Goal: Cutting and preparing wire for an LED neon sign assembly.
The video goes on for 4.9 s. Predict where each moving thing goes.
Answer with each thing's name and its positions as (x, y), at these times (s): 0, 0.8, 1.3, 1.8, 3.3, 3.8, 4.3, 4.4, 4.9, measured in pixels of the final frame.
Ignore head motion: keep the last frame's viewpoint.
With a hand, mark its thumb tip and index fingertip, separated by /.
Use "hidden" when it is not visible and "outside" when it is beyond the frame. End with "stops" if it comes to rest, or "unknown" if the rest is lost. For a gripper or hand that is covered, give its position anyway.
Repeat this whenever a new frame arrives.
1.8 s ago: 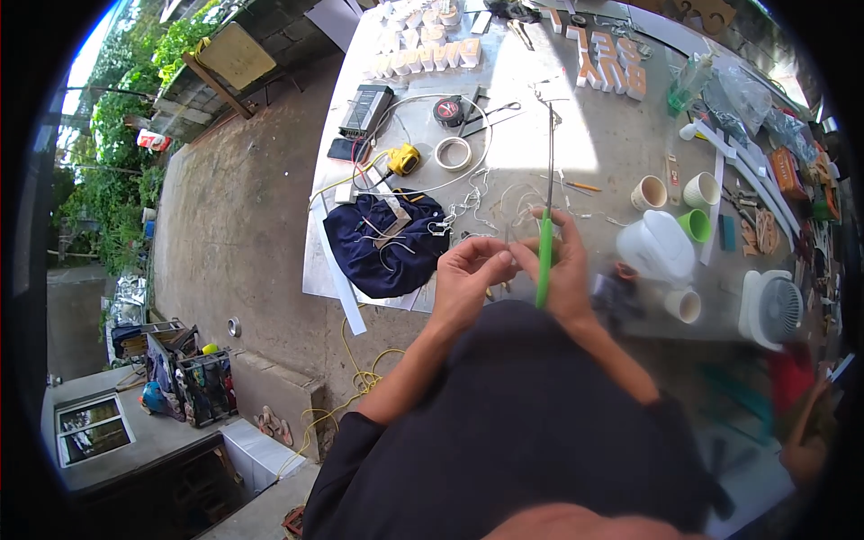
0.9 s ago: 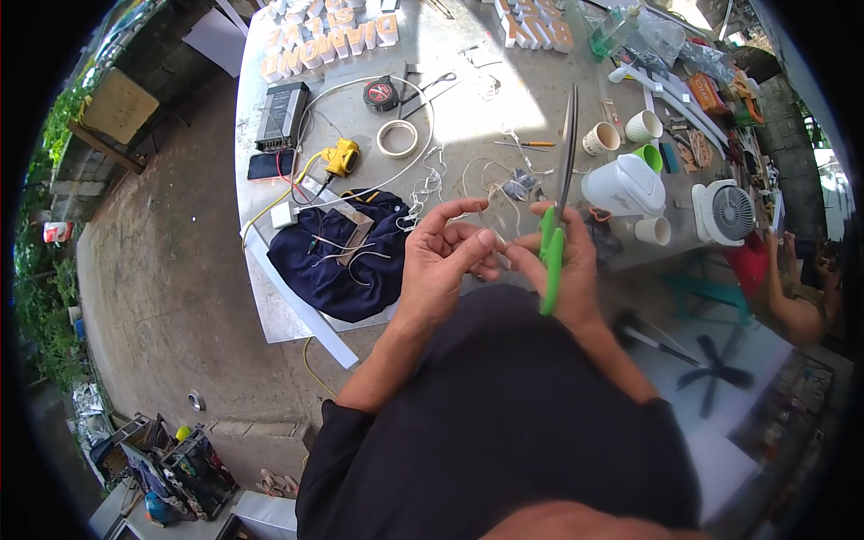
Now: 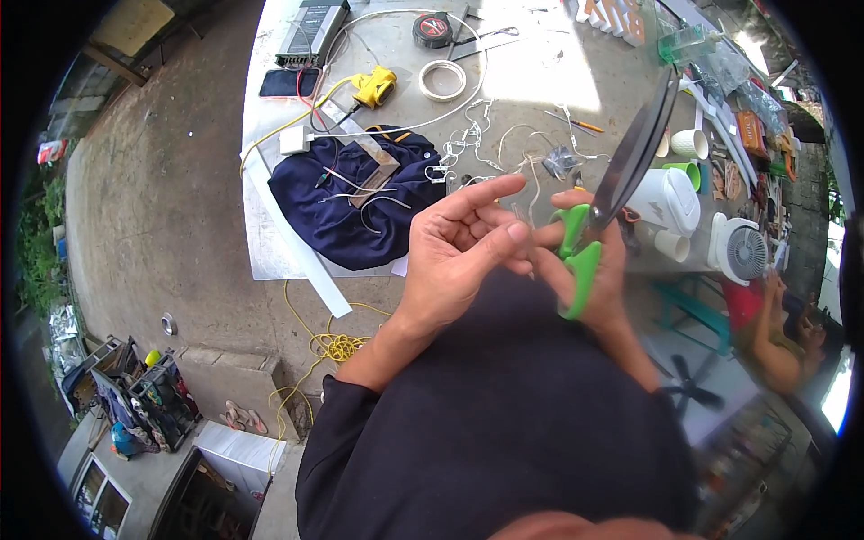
green-handled scissors: (597, 219) (576, 190) (565, 203) (558, 191) (599, 182) (565, 210) (564, 216) (586, 194) (586, 194)
bunch of short clear wire pieces: (527, 232) (527, 234) (521, 231) (515, 231) (468, 206) (493, 209) (548, 205) (559, 215) (580, 209)
left hand: (519, 228)/(514, 175) (516, 236)/(514, 182) (513, 229)/(522, 193) (507, 218)/(513, 192) (435, 151)/(441, 123) (491, 180)/(493, 165) (531, 193)/(532, 174) (543, 196)/(543, 179) (565, 204)/(558, 188)
right hand: (531, 253)/(555, 198) (529, 251)/(546, 197) (524, 262)/(540, 204) (525, 254)/(536, 199) (537, 218)/(541, 167) (553, 238)/(568, 204) (554, 229)/(567, 203) (563, 219)/(572, 194) (592, 218)/(587, 187)

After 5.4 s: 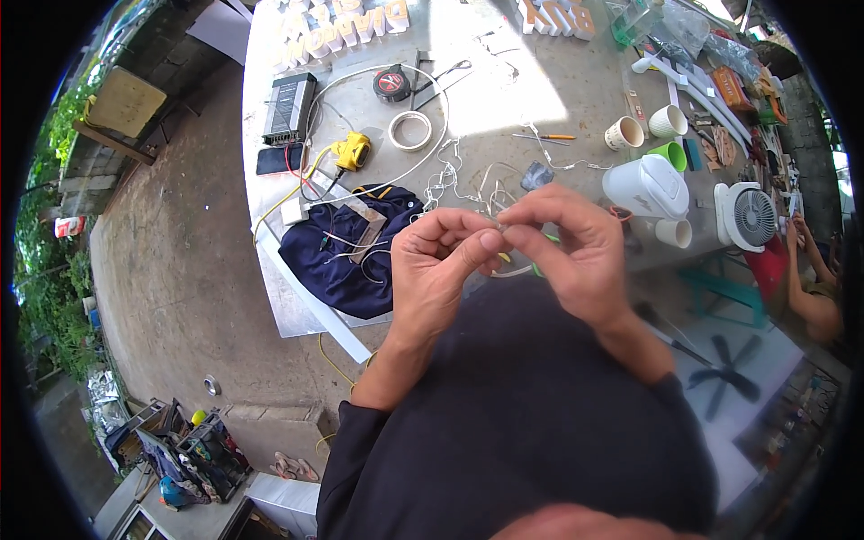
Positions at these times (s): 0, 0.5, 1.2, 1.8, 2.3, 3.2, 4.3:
bunch of short clear wire pieces: (501, 235) (506, 255) (505, 258) (500, 254) (508, 291) (526, 224) (542, 208)
left hand: (492, 235)/(487, 226) (494, 259)/(490, 249) (500, 275)/(486, 265) (496, 263)/(494, 237) (503, 299)/(493, 273) (503, 258)/(512, 224) (494, 246)/(503, 228)
right hand: (510, 236)/(505, 218) (509, 263)/(508, 242) (507, 280)/(505, 248) (511, 256)/(508, 245) (504, 302)/(510, 275) (546, 211)/(545, 205) (598, 171)/(595, 161)

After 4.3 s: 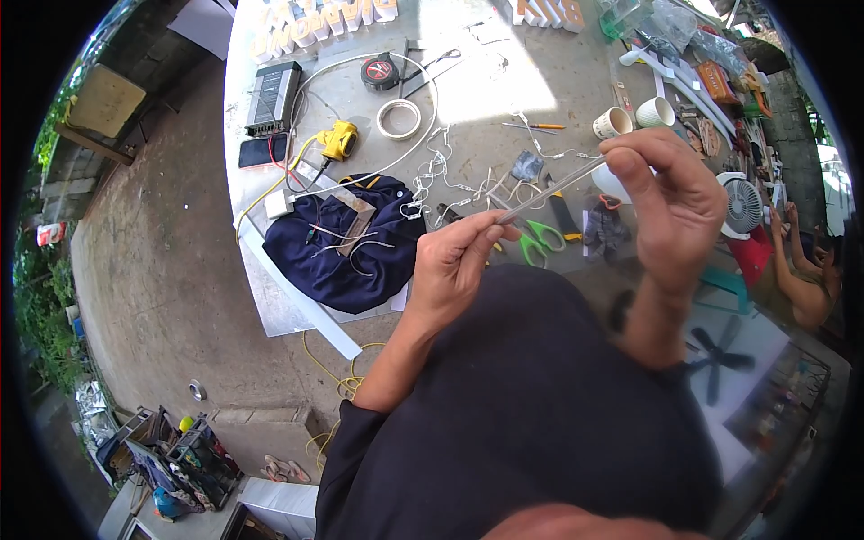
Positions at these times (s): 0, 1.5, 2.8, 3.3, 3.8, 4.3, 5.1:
bunch of short clear wire pieces: (551, 192) (526, 211) (523, 215) (523, 214) (533, 226) (561, 249) (639, 272)
left hand: (496, 232)/(506, 213) (475, 253)/(486, 254) (449, 248)/(456, 263) (463, 245)/(461, 260) (460, 242)/(481, 241) (478, 264)/(481, 281) (566, 296)/(557, 305)
right hand: (614, 154)/(609, 144) (593, 186)/(594, 179) (612, 215)/(611, 206) (607, 208)/(612, 197) (619, 233)/(619, 232) (659, 267)/(655, 256) (717, 270)/(715, 259)

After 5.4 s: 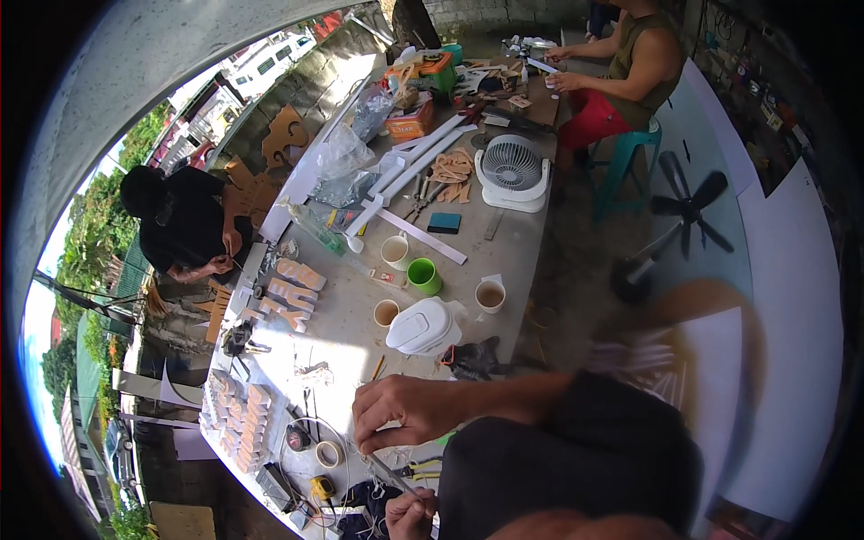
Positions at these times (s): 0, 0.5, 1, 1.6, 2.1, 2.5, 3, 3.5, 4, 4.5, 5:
bunch of short clear wire pieces: (389, 474) (383, 446) (377, 431) (341, 447) (345, 444) (343, 442) (358, 446) (361, 448) (368, 454) stops
left hand: (411, 504)/(425, 495) (404, 480)/(417, 480) (397, 467)/(396, 451) (395, 462)/(380, 448) (356, 452)/(356, 433) (358, 444)/(352, 432) (380, 444)/(375, 435) (371, 456)/(347, 449) (381, 464)/(360, 456) (383, 463)/(364, 453) (396, 461)/(390, 454)
right hand: (370, 453)/(366, 446) (360, 417)/(353, 412) (352, 403)/(345, 401) (331, 422)/(321, 418) (330, 434)/(323, 431) (333, 435)/(324, 433) (342, 438)/(331, 436) (355, 448)/(337, 436) (362, 457)/(346, 440) (359, 453)/(340, 444) (362, 446)/(350, 439)

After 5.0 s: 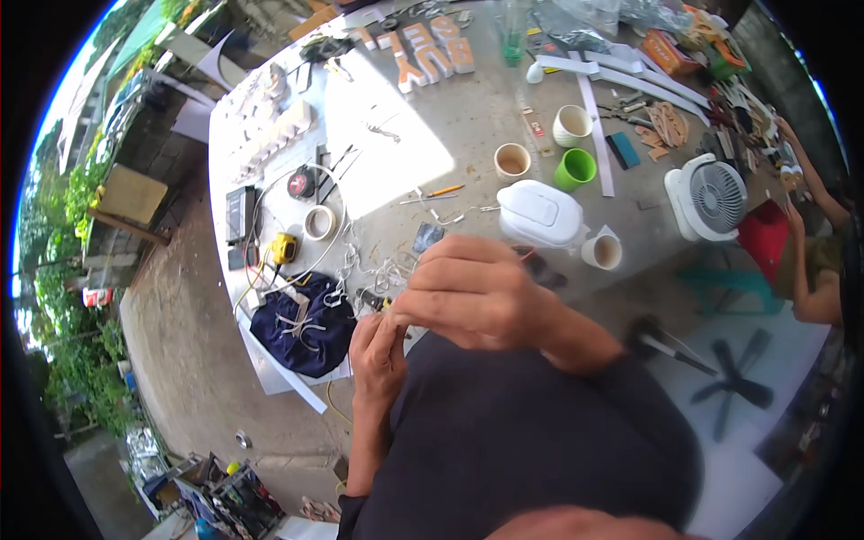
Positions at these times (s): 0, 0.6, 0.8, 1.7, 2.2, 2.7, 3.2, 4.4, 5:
bunch of short clear wire pieces: (393, 316) (426, 273) (435, 269) (379, 233) (336, 246) hidden hidden (254, 394) (255, 373)
left hand: (401, 320)/(404, 310) (401, 298)/(409, 282) (409, 291)/(414, 277) (391, 282)/(392, 275) (358, 265)/(353, 254) (297, 306)/(280, 293) (301, 363)/(286, 353) (308, 393)/(297, 384) (306, 385)/(299, 379)
right hand: (413, 318)/(410, 303) (476, 259)/(483, 260) (487, 248)/(494, 251) (363, 191)/(371, 182) (313, 229)/(312, 220) (199, 385)/(200, 360) (228, 425)/(210, 412) (201, 409)/(191, 403) (201, 370)/(189, 364)

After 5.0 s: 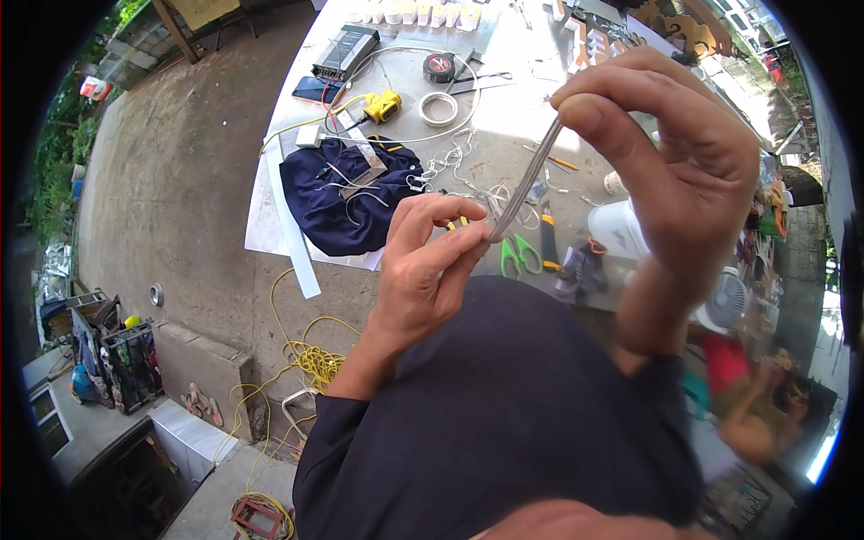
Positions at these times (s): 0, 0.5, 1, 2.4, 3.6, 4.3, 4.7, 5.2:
bunch of short clear wire pieces: (527, 178) (505, 199) (484, 190) (425, 151) (395, 128) (408, 145) (411, 161) (414, 165)
left hand: (480, 239)/(491, 225) (450, 309)/(463, 288) (430, 287)/(444, 258) (406, 192)/(415, 160) (401, 214)/(406, 168) (400, 194)/(435, 189) (418, 240)/(434, 226) (419, 248)/(428, 229)
right hand: (585, 115)/(576, 90) (582, 95)/(564, 76) (593, 93)/(558, 57) (404, 113)/(420, 64) (449, 88)/(455, 63) (404, 85)/(401, 74) (392, 93)/(390, 82) (396, 93)/(394, 82)

